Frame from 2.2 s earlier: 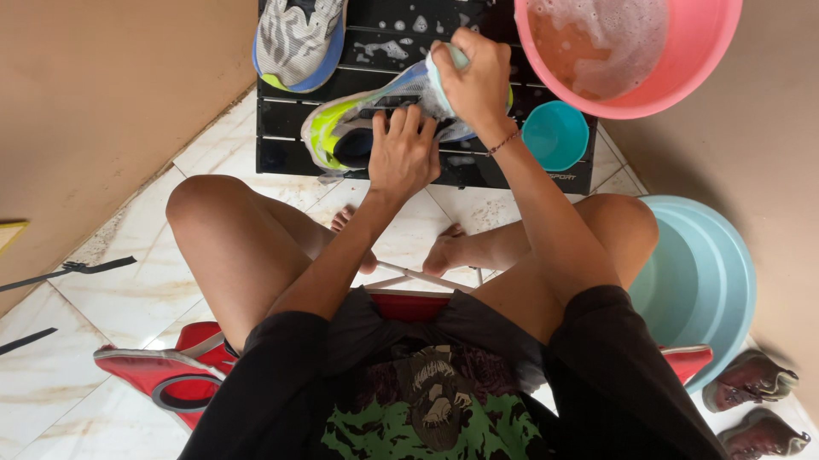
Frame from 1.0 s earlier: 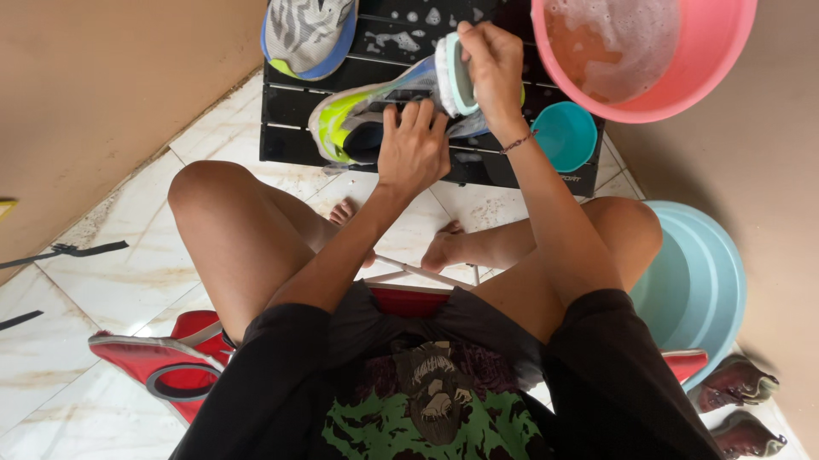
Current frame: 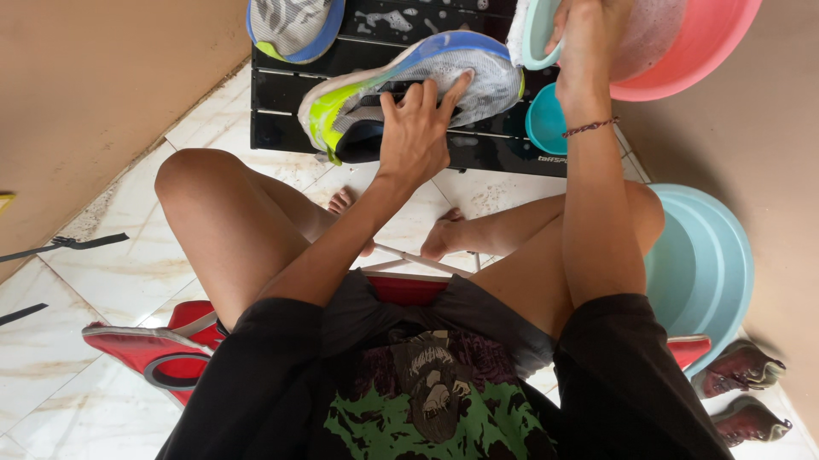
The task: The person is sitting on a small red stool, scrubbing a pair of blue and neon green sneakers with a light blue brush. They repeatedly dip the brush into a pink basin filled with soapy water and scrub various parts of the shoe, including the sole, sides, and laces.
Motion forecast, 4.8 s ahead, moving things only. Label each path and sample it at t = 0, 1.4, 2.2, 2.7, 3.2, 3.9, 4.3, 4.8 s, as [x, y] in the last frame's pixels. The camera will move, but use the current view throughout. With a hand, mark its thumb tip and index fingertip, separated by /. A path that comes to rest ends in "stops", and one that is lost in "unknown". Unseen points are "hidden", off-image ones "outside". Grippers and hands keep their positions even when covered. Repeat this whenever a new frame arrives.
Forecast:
blue and neon green sneaker: [412, 89] [408, 90] [410, 91] [408, 88] [423, 100] [414, 68] [410, 67] [422, 68]
light blue scrub brush: [535, 28] [473, 30] [438, 27] [449, 26] [532, 12] [489, 67] [440, 94] [442, 89]
left hand: [432, 126]/[465, 69] [429, 136]/[435, 109] [430, 127]/[428, 105] [427, 122]/[426, 112] [418, 112]/[435, 125] [391, 73]/[398, 60] [402, 109]/[384, 87] [385, 108]/[390, 89]
right hand: outside/[564, 41] [457, 13]/[473, 18] [420, 18]/outside outside/[462, 8] outside [474, 44]/[491, 48] [422, 84]/[443, 82] [421, 92]/[443, 97]

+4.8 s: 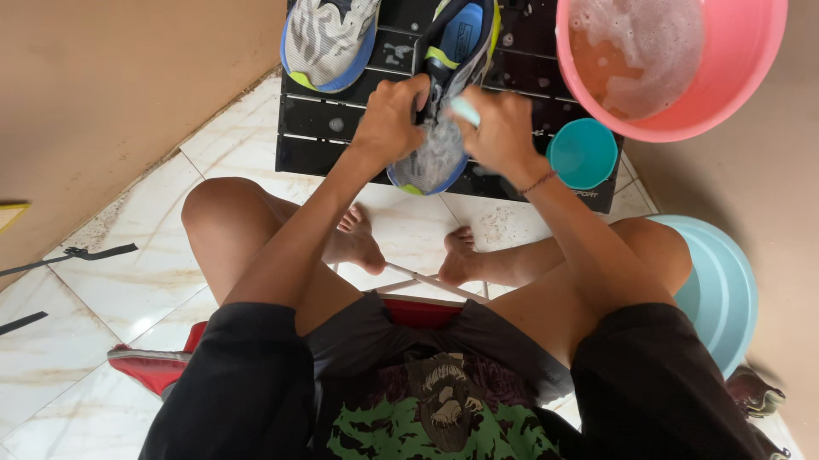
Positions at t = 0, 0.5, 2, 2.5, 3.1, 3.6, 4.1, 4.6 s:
light blue scrub brush: [465, 114] [443, 160] [485, 101] [456, 143] [450, 156] [461, 134] [467, 133] [451, 176]
left hand: [407, 128]/[413, 112] [406, 128]/[414, 112] [431, 134]/[422, 108] [416, 131]/[423, 110] [420, 134]/[424, 112] [428, 134]/[426, 112] [425, 134]/[425, 113] [420, 134]/[428, 115]
right hand: [443, 115]/[465, 121] [428, 153]/[434, 149] [471, 96]/[475, 110] [447, 129]/[459, 148] [441, 144]/[457, 166] [453, 124]/[468, 148] [461, 129]/[475, 149] [445, 161]/[456, 182]

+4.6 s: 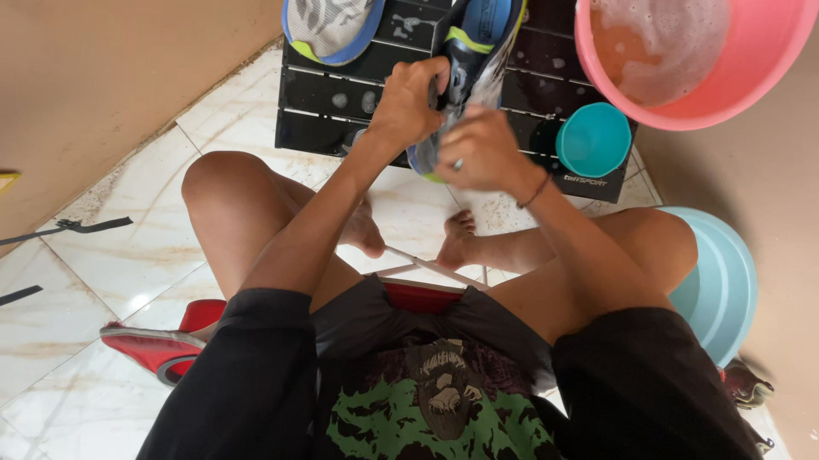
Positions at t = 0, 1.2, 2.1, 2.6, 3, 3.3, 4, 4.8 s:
light blue scrub brush: [458, 161] [460, 187] [492, 95] [476, 119] [502, 96] [525, 91] [524, 93] [522, 97]
left hand: [427, 116]/[436, 96] [430, 114]/[437, 94] [441, 116]/[441, 93] [440, 115]/[442, 93] [453, 115]/[441, 92] [456, 114]/[443, 93] [445, 120]/[449, 102] [483, 108]/[477, 103]
right hand: [452, 144]/[463, 167] [455, 168]/[473, 187] [487, 92]/[487, 116] [474, 108]/[483, 133] [470, 79]/[502, 116] [515, 47]/[541, 92] [516, 51]/[551, 96] [512, 53]/[552, 96]

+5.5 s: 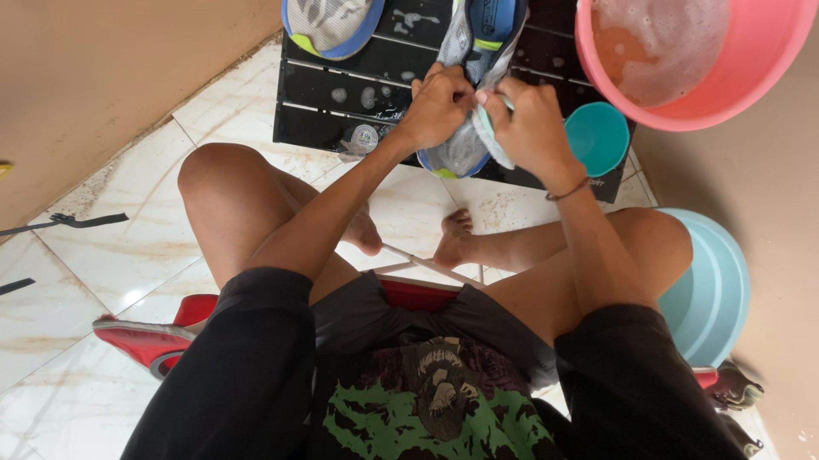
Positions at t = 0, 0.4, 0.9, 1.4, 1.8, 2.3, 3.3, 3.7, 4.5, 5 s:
light blue scrub brush: [493, 130] [496, 132] [494, 121] [491, 128] [499, 115] [486, 119] [479, 131] [475, 137] [526, 78] [450, 105]
left hand: [476, 95]/[468, 115] [472, 96]/[470, 111] [464, 98]/[467, 110] [468, 98]/[465, 110] [465, 100]/[463, 112] [464, 99]/[457, 111] [458, 103]/[456, 114] [455, 99]/[453, 111] [442, 70]/[427, 84] [448, 74]/[435, 87]
right hand: [486, 88]/[497, 105] [483, 103]/[501, 119] [473, 109]/[495, 123] [466, 119]/[493, 137] [476, 114]/[495, 131] [465, 116]/[486, 128] [467, 126]/[483, 146] [459, 130]/[468, 144] [515, 59]/[514, 79] [433, 123]/[447, 134]

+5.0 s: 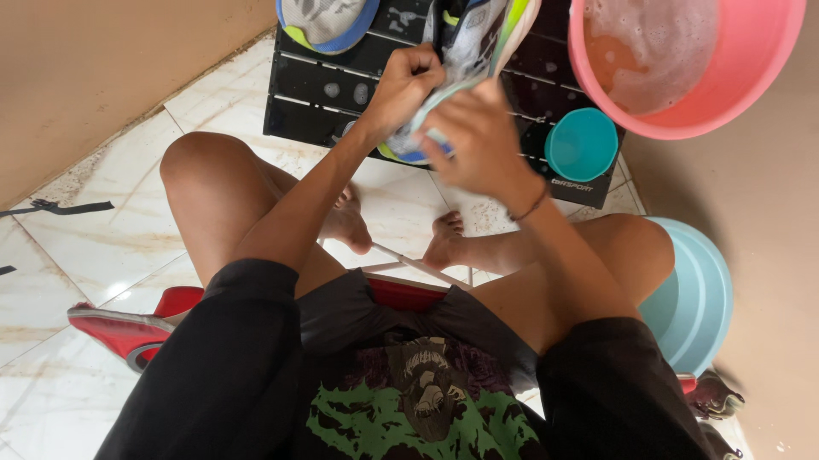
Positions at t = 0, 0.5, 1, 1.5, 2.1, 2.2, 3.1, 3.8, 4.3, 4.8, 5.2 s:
blue and neon green sneaker: [463, 64] [469, 67] [467, 69] [470, 67] [470, 69] [467, 67] [467, 71] [471, 72] [475, 80] [481, 79] [483, 78]
light blue scrub brush: [443, 105] [436, 116] [441, 116] [454, 107] [494, 78] [467, 97] [488, 78] [552, 61] [501, 103] [467, 127] [474, 126]
left hand: [442, 75]/[429, 87] [445, 80]/[441, 94] [447, 84]/[445, 96] [448, 81]/[447, 95] [454, 82]/[454, 94] [454, 83]/[456, 93] [451, 78]/[452, 92] [448, 79]/[441, 92] [466, 67]/[447, 92] [470, 76]/[451, 99] [469, 76]/[449, 99]
right hand: [425, 122]/[439, 133] [414, 141]/[438, 151] [420, 142]/[440, 152] [434, 128]/[440, 142] [458, 98]/[477, 112] [439, 123]/[452, 132] [457, 101]/[475, 115] [548, 23]/[556, 53] [482, 97]/[489, 119] [462, 117]/[473, 142] [465, 113]/[477, 138]

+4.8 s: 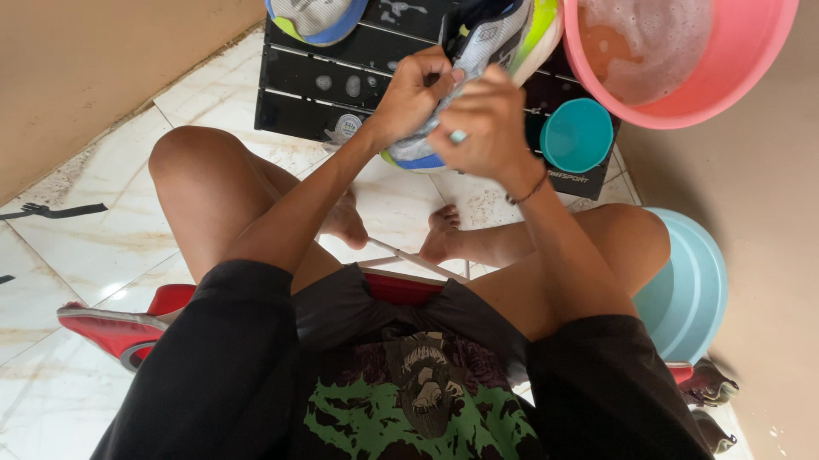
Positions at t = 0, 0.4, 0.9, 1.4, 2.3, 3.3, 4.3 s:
blue and neon green sneaker: [473, 74] [476, 72] [466, 71] [470, 77] [470, 76] [455, 73] [450, 59]
light blue scrub brush: [461, 123] [467, 121] [522, 50] [511, 33] [471, 52] [501, 37] [522, 49]
left hand: [463, 71]/[444, 94] [461, 71]/[442, 95] [454, 60]/[439, 71] [465, 68]/[468, 27] [446, 81]/[473, 42] [428, 66]/[450, 21] [412, 57]/[434, 18]
right hand: [455, 112]/[467, 137] [458, 108]/[471, 133] [523, 28]/[529, 55] outside [491, 26]/[497, 20] [488, 58]/[495, 69] [496, 61]/[509, 74]

